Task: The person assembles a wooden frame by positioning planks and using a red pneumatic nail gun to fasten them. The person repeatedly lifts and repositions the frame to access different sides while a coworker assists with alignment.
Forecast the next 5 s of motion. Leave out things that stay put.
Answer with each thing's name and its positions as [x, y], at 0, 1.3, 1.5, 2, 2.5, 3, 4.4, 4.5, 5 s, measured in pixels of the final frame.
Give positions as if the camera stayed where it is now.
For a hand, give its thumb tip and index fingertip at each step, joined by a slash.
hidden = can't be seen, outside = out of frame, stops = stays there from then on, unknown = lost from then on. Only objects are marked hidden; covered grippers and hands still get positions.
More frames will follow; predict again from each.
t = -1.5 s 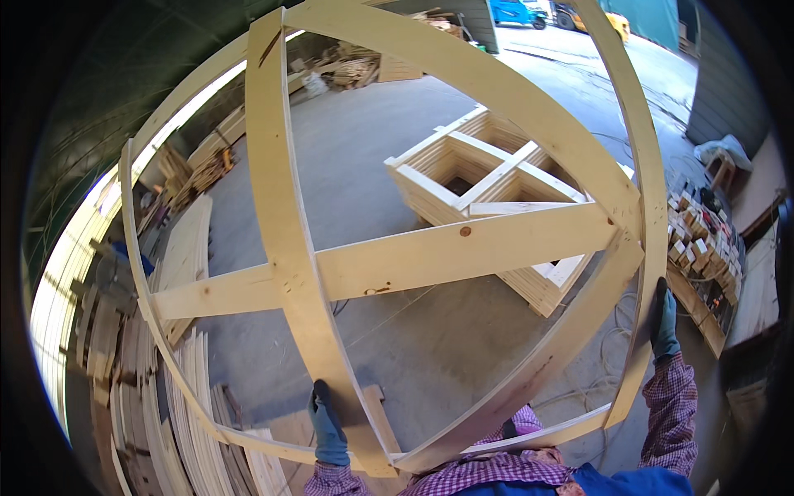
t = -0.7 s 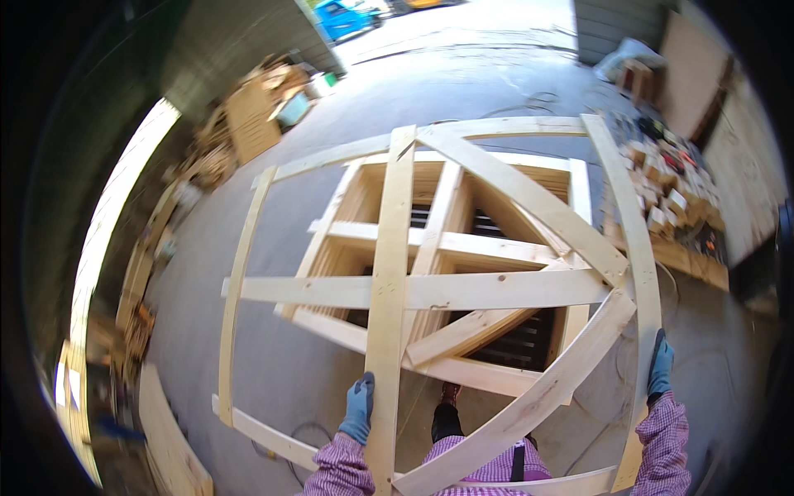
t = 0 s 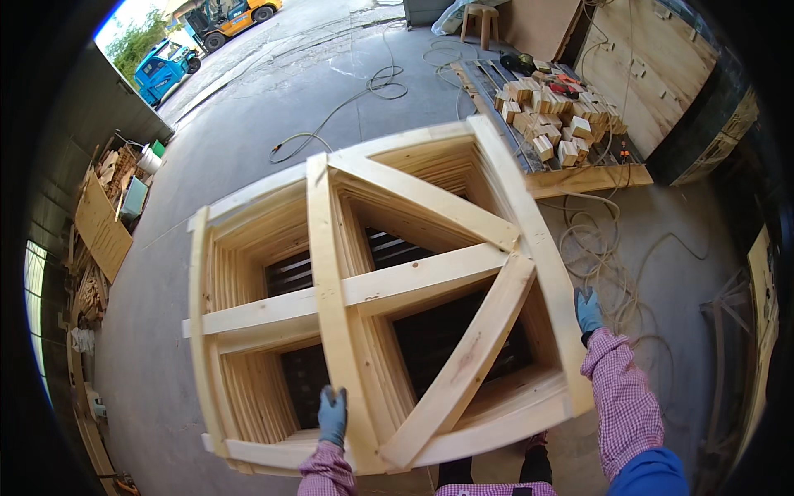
braced wooden frame: [372, 290] [386, 292] [372, 294] [374, 288] [428, 269] [468, 279] hidden hidden hidden
left hand: [337, 396]/[330, 393] [342, 454]/[339, 454] [349, 456]/[345, 453] [347, 453]/[344, 452] [338, 431]/[322, 420] [512, 426]/[506, 389] [601, 396]/[593, 390] [628, 417]/[621, 411] [696, 405]/[691, 403]
right hand: [575, 294]/[585, 289] [576, 381]/[599, 356] [581, 376]/[602, 351] [581, 373]/[602, 349] [589, 357]/[589, 353] [585, 486]/[578, 484] outside outside outside

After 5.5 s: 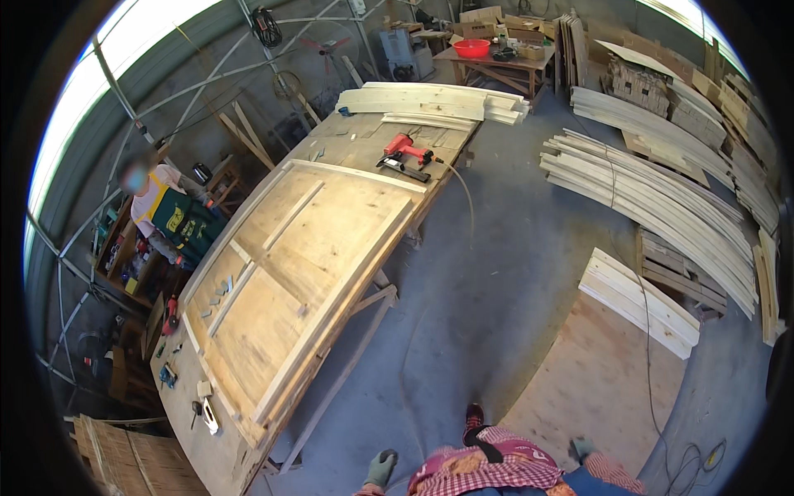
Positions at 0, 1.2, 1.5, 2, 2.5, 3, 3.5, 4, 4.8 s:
long plank with dark knots: [416, 105] [424, 79] [420, 84] [413, 68] [412, 92] [370, 130] [301, 222] [259, 235] [265, 237]
long two-tone plank: hidden [424, 104] [422, 115] [422, 104] [428, 131] [381, 177] [318, 263] [272, 258] [299, 242]
long pale plank: hidden hidden hidden [425, 107] [434, 139] [383, 179] [323, 273] [290, 265] [237, 225]
left hand: [390, 456]/[392, 452] [388, 212]/[390, 221] [411, 185]/[411, 194] [409, 163]/[411, 169] [419, 137]/[434, 132] [411, 185]/[418, 171] [331, 263]/[340, 244] [264, 269]/[275, 269] [275, 265]/[280, 272]
right hand: [568, 437]/[565, 441] [482, 130]/[491, 119] [478, 131]/[490, 124] [479, 122]/[485, 111] [524, 164]/[527, 146] [553, 179]/[551, 164] [478, 186]/[469, 178] [366, 175]/[369, 164] [374, 175]/[379, 175]

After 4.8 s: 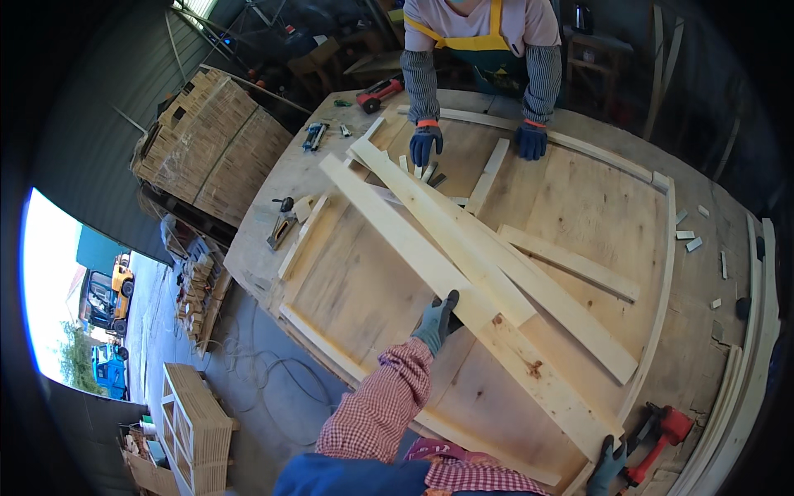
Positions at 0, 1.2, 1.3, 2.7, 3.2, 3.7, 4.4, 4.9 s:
long plank with dark knots: [465, 301] [434, 403] [437, 404] [438, 412] [422, 415] stops
long two-tone plank: [447, 236] [447, 236] [447, 236] [447, 236] [500, 277] [521, 269] [546, 271] [576, 272]
left hand: [456, 293]/[457, 293] [415, 392]/[416, 398] [413, 392]/[415, 398] [459, 415]/[459, 399] [460, 311]/[452, 297] [484, 279]/[489, 247] [486, 275]/[496, 240] [521, 301]/[537, 271]
right hand: [613, 437]/[619, 433] [567, 461]/[589, 450] [557, 461]/[579, 449] [558, 439]/[576, 424] [600, 374]/[619, 342] [624, 334]/[637, 298] [593, 329]/[611, 301] [592, 319]/[615, 294]

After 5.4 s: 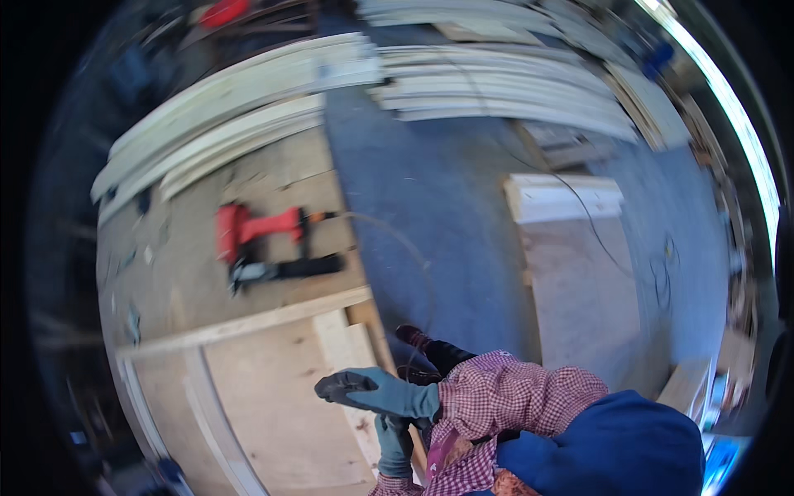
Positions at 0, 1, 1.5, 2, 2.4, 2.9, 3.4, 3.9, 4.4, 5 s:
short plank with oval brown mark: [567, 211] [567, 211] [567, 211] [560, 221] [580, 215] [637, 244] [627, 307] [494, 282] outside outside
short yellowish plank: hidden hidden hidden [556, 226] [576, 226] [639, 251] [630, 299] [552, 290] outside outside
short pale plank: hidden hidden hidden [550, 249] [571, 266] [626, 306] [596, 331] [499, 248] [316, 468] [270, 488]
left hand: [396, 414]/[398, 408] [532, 239]/[528, 249] [519, 225]/[508, 225] [532, 240]/[513, 240] [544, 222]/[543, 231] [598, 235]/[599, 254] [610, 293]/[616, 303] [575, 321]/[574, 296] outside/[317, 490] outside
right hand: [337, 401]/[321, 385] [581, 267]/[570, 272] [541, 234]/[532, 243] [538, 229]/[526, 237] [575, 225]/[560, 235] [665, 256]/[654, 274] [703, 342]/[703, 334] [650, 330]/[646, 309] [473, 457]/[468, 437] outside/[374, 487]

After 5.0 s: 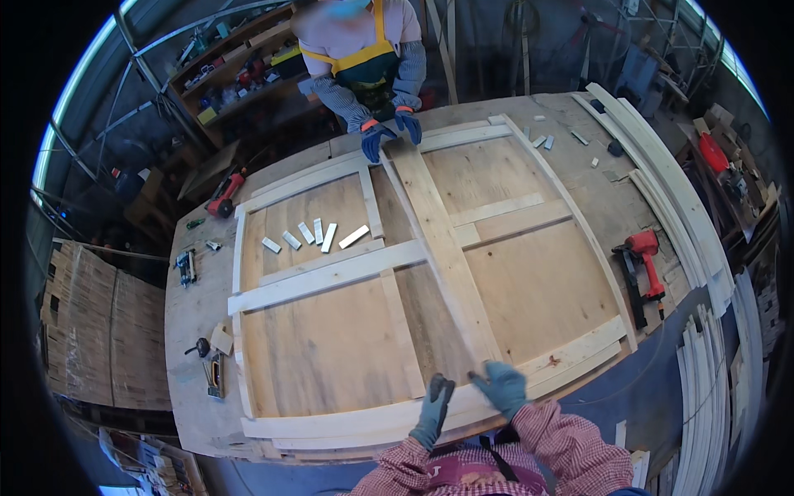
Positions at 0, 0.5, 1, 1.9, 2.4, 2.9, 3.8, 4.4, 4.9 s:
long plank with dark knots: [447, 407] [447, 407] [447, 407] [447, 407] [447, 407] [447, 407] [447, 407] [476, 394] [474, 394]
short plank with oval brown mark: [449, 260] [443, 259] [443, 261] [479, 248] [563, 232] [563, 226] [592, 267] stops
short yellowish plank: [442, 263] [407, 272] [407, 272] [408, 267] [406, 259] [402, 279] stops
short pale plank: [447, 263] [438, 265] [421, 271] [262, 301] stops
left hand: [450, 384]/[439, 375] [491, 372]/[455, 364] [493, 369]/[462, 359] [428, 376]/[423, 376] [434, 376]/[407, 365] [569, 351]/[558, 330] [590, 349]/[581, 335] [604, 352]/[593, 326] [601, 354]/[591, 328]
right hand: [470, 380]/[486, 375] [482, 365]/[489, 355] [480, 356]/[482, 363] [534, 335]/[531, 340] [595, 315]/[593, 321] [595, 303]/[592, 306] [631, 284]/[631, 276] [627, 335]/[626, 323] [638, 276]/[645, 262]

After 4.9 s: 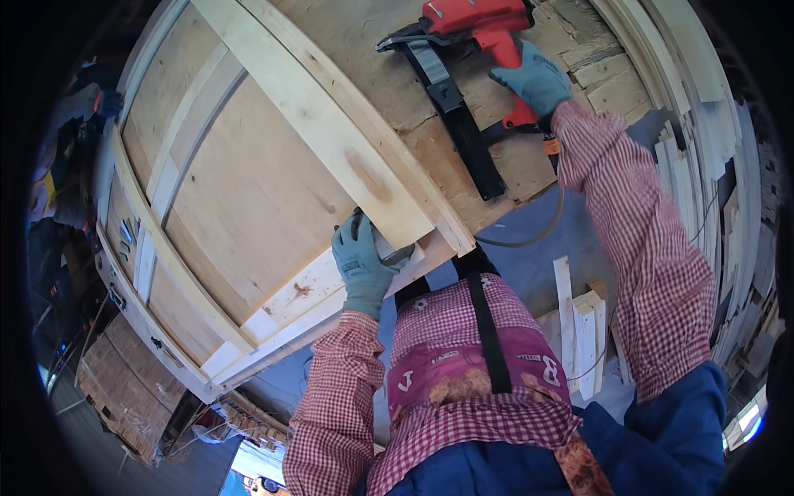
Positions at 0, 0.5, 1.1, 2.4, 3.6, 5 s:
long plank with dark knots: [285, 304] [291, 291] [279, 278] [309, 275] stops
red pneumatic nail gun: [478, 56] [534, 90] [492, 181] [456, 242] [537, 310] [261, 353]
left hand: [405, 247]/[366, 212] [407, 241]/[370, 210] [399, 234]/[363, 204] [417, 234]/[382, 203] [375, 281]/[327, 247] [257, 337]/[235, 322]
right hand: [496, 72]/[518, 41] [542, 114]/[561, 73] [506, 216]/[524, 173] [507, 256]/[521, 267] [559, 326]/[558, 310] [292, 366]/[292, 332]

